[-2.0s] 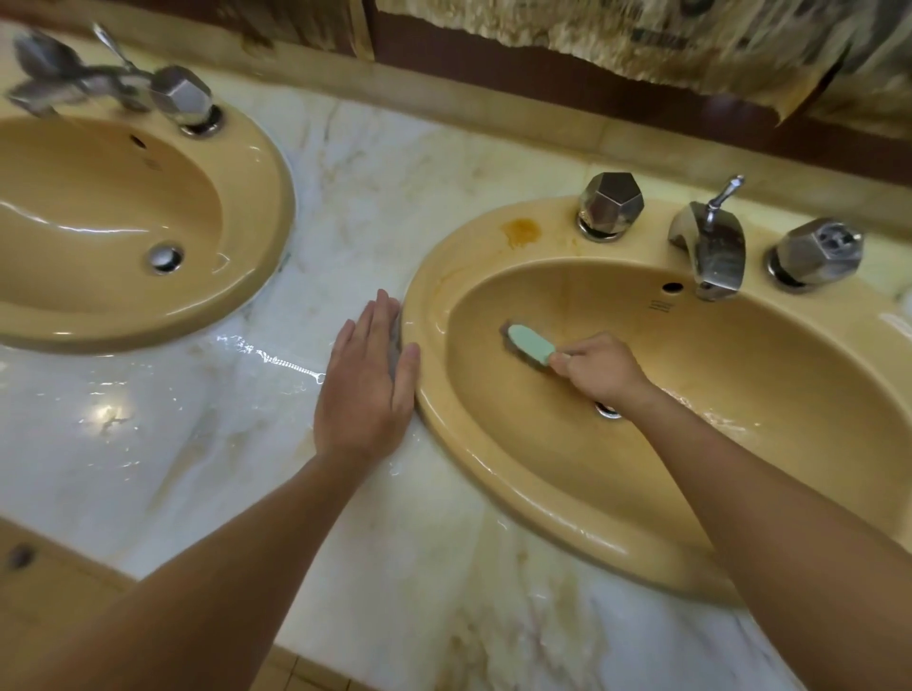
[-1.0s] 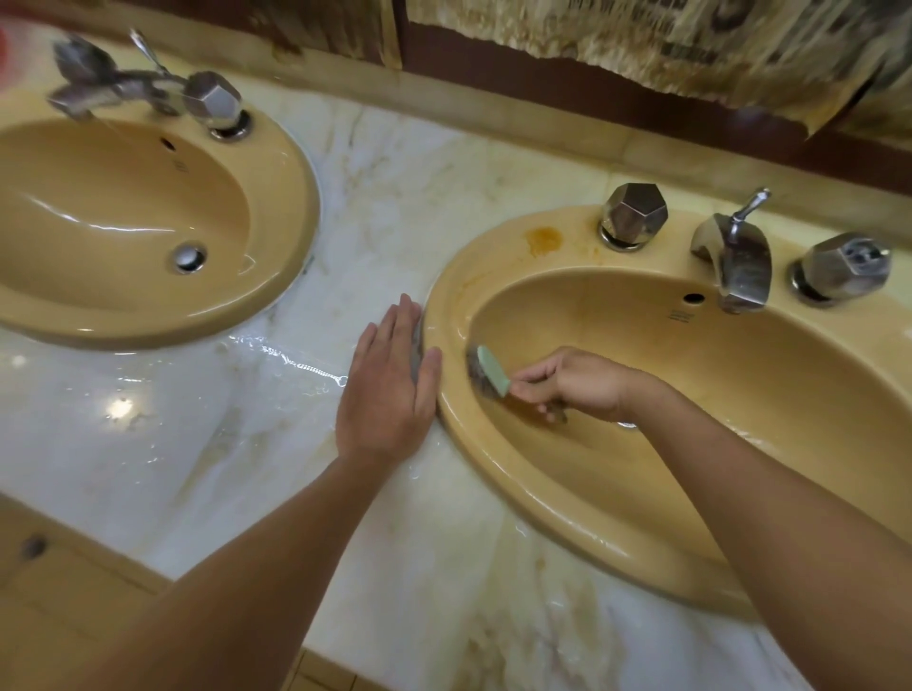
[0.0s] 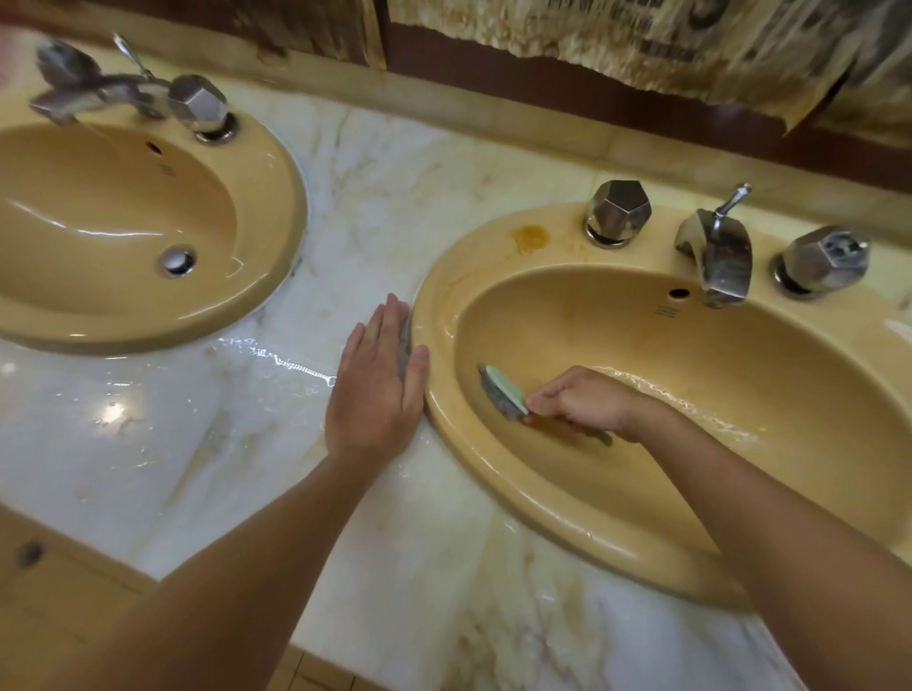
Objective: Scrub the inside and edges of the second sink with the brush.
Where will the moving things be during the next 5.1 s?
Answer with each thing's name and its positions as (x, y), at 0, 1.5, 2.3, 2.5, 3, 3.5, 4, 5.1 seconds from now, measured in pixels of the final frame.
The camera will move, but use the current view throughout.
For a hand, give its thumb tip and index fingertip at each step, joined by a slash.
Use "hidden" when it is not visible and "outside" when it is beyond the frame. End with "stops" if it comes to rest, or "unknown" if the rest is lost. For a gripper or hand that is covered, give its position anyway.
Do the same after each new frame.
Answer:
light green scrub brush: (507, 393) (565, 294) (576, 351) (575, 331) (587, 352) (591, 357) (598, 350) (677, 301)
left hand: (417, 343)/(395, 299) (453, 293)/(417, 228) (512, 340)/(457, 248) (512, 341)/(462, 249) (527, 353)/(509, 259) (527, 357)/(522, 269) (528, 361)/(531, 279) (532, 366)/(530, 301)
right hand: (518, 405)/(520, 425) (595, 316)/(594, 323) (607, 354)/(611, 345) (605, 345)/(610, 339) (615, 359)/(620, 352) (622, 366)/(625, 351) (635, 359)/(638, 340) (688, 334)/(710, 336)

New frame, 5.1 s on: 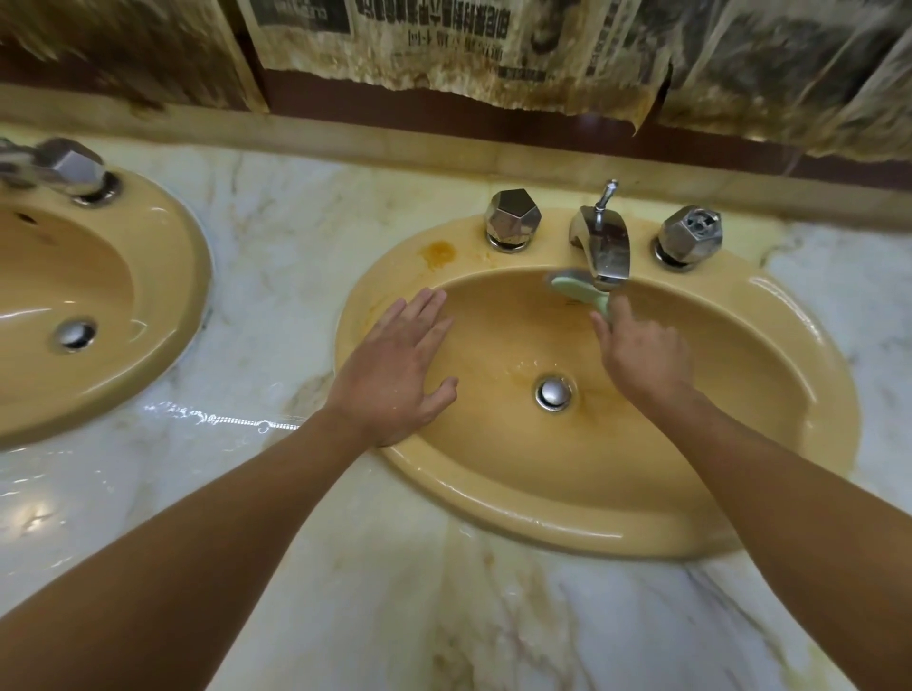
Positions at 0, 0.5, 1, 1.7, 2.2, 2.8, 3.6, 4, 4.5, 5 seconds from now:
light green scrub brush: (581, 291) (594, 303) (577, 340) (583, 359) (612, 403) (606, 311) (622, 339) (648, 308) (652, 327) (663, 374)
left hand: (458, 374)/(447, 313) (456, 375)/(443, 327) (455, 375)/(444, 328) (458, 375)/(445, 330) (456, 373)/(444, 330) (457, 377)/(449, 326) (461, 378)/(452, 325) (462, 378)/(452, 326) stops
right hand: (595, 318)/(616, 317) (607, 325)/(627, 324) (599, 359)/(602, 351) (621, 369)/(615, 369) (641, 389)/(644, 397) (632, 347)/(636, 332) (648, 351)/(663, 345) (667, 344)/(683, 348) (674, 357)/(689, 348) (686, 378)/(693, 355)

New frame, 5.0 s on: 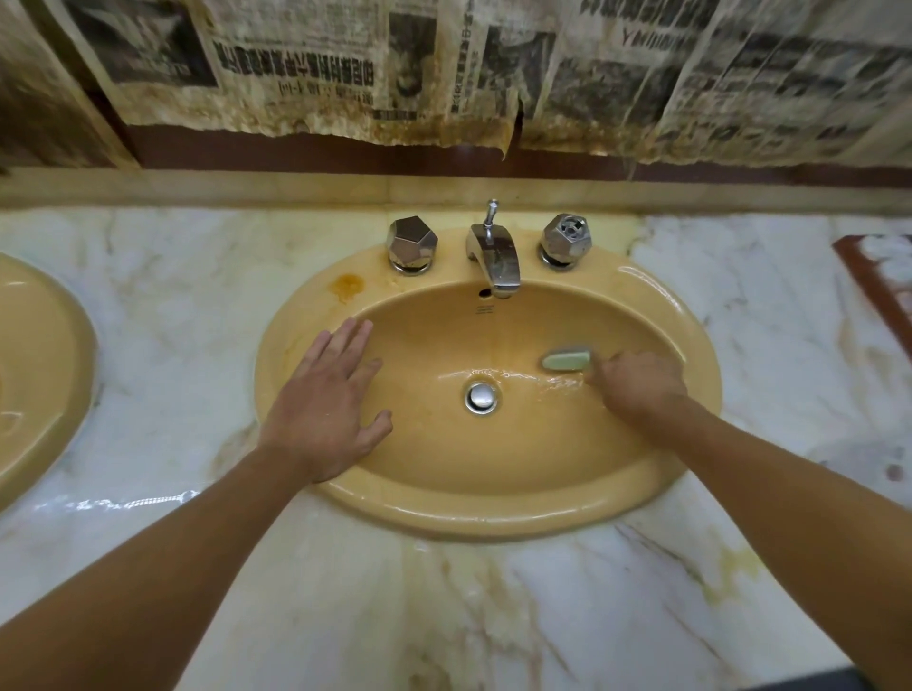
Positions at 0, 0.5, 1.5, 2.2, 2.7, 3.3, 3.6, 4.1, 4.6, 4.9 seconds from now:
light green scrub brush: (570, 362) (571, 341) (602, 332) (559, 381) (604, 358) (651, 396) (646, 355) (644, 426) (594, 456) (614, 445)
left hand: (392, 406)/(378, 359) (396, 409)/(383, 363) (443, 423)/(409, 372) (431, 423)/(406, 378) (500, 432)/(456, 416) (499, 432)/(452, 417) (498, 432)/(451, 417) (489, 427)/(449, 407) (484, 426)/(447, 406) (480, 424)/(446, 404)
right hand: (588, 362)/(591, 341) (601, 366)/(599, 344) (641, 362)/(632, 344) (582, 385)/(584, 393) (628, 365)/(654, 373) (641, 364)/(674, 365) (658, 346)/(695, 349) (658, 392)/(697, 394) (627, 414)/(658, 421) (626, 408)/(662, 412)

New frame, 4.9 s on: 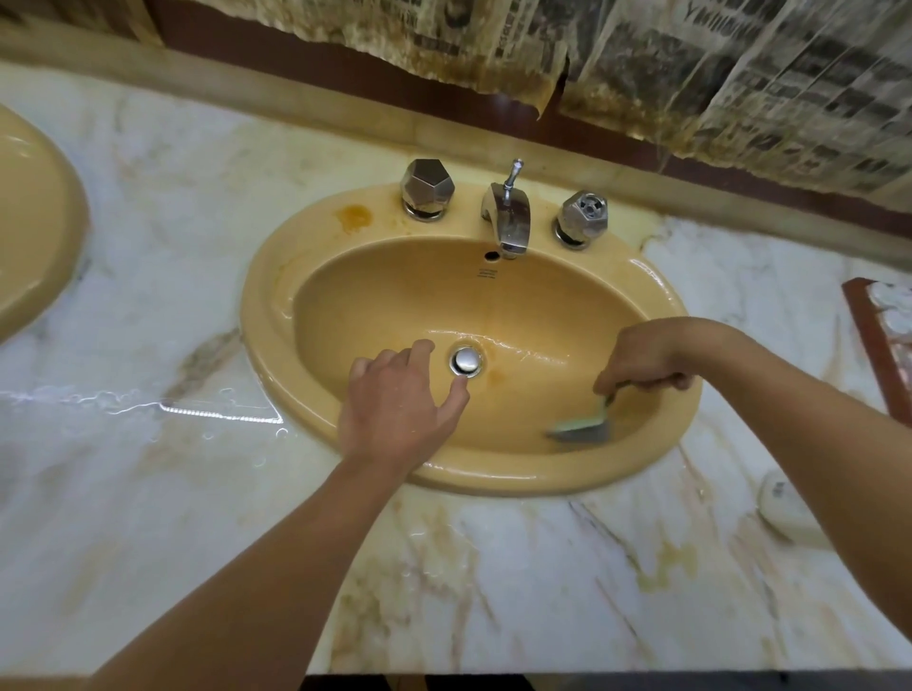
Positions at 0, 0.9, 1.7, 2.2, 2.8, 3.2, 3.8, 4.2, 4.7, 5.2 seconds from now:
light green scrub brush: (583, 425) (506, 393) (604, 419) (532, 431) (505, 418) (481, 430) (496, 428) (433, 418) (383, 397) (354, 379)
left hand: (458, 376)/(428, 353) (457, 375)/(427, 354) (455, 373)/(428, 350) (456, 375)/(427, 355) (454, 373)/(425, 353) (430, 348)/(409, 322) (354, 313)/(318, 266) (321, 291)/(318, 246) (319, 286)/(326, 248) (316, 279)/(321, 245)
right hand: (603, 391)/(637, 401) (531, 375)/(537, 393) (610, 388)/(641, 400) (556, 401)/(574, 422) (526, 395)/(536, 407) (517, 408)/(523, 430) (520, 399)/(535, 421) (470, 395)/(475, 419) (423, 380)/(427, 408) (391, 363)/(389, 393)

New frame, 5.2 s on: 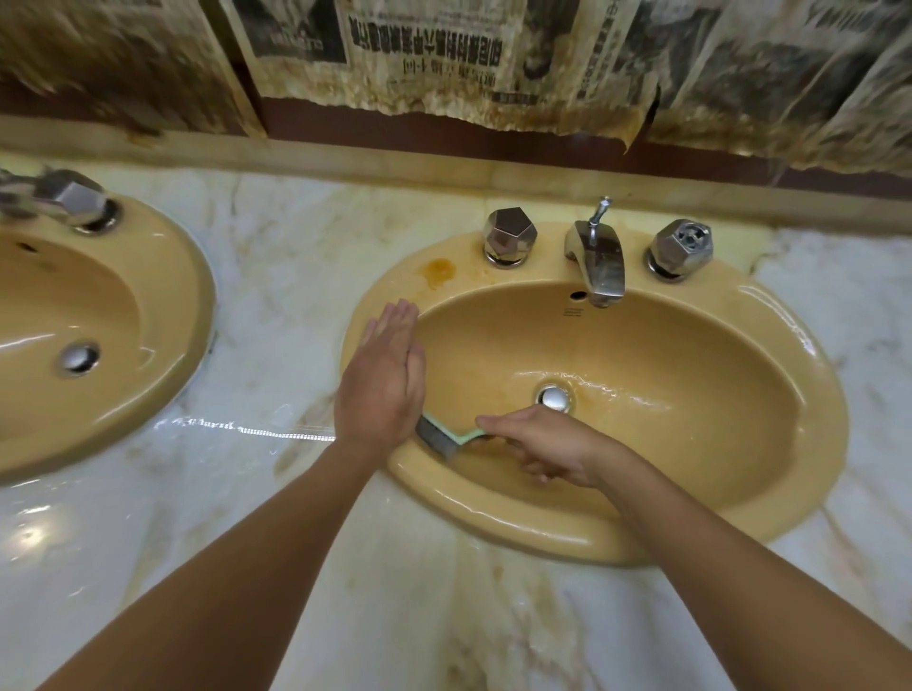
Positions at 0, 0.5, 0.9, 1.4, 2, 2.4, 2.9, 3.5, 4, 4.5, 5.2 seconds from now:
light green scrub brush: (446, 435) (526, 403) (565, 385) (618, 381) (548, 335) (527, 313) (477, 309) (421, 280) (421, 248) (397, 248) (437, 279)
left hand: (409, 343)/(410, 306) (409, 342)/(412, 305) (409, 340)/(413, 303) (409, 339)/(412, 302) (410, 339)/(413, 302) (411, 339)/(413, 301) (388, 328)/(367, 290) (326, 342)/(338, 313) stops
right hand: (482, 418)/(481, 448) (555, 410)/(561, 431) (588, 385)/(594, 407) (639, 383)/(644, 398) (577, 353)/(583, 350) (558, 333)/(564, 332) (502, 323)/(503, 319) (459, 277)/(456, 296) (444, 256)/(440, 276) (428, 248)/(425, 267) (458, 292)/(453, 287)

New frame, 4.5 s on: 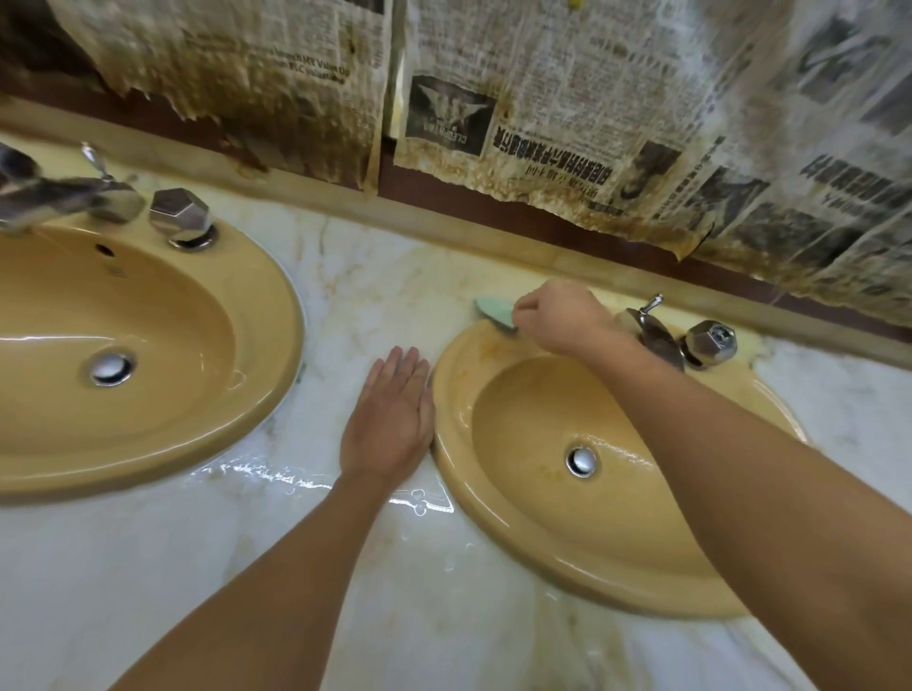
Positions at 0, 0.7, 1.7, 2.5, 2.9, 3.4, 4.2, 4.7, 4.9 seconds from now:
light green scrub brush: (499, 311) (529, 342) (468, 332) (448, 389) (448, 383) (477, 393) (514, 354) (527, 307) (495, 330)
left hand: (423, 386)/(422, 359) (425, 386)/(422, 360) (381, 394)/(375, 333) (394, 366)/(378, 325) (381, 365)/(364, 328) (390, 368)/(375, 331) stops
right hand: (530, 315)/(520, 331) (552, 357)/(539, 351) (501, 329)/(491, 344) (478, 386)/(461, 386) (472, 396)/(461, 389) (504, 400)/(491, 406) (541, 375)/(533, 361) (540, 328)/(534, 332) (523, 344)/(506, 348)

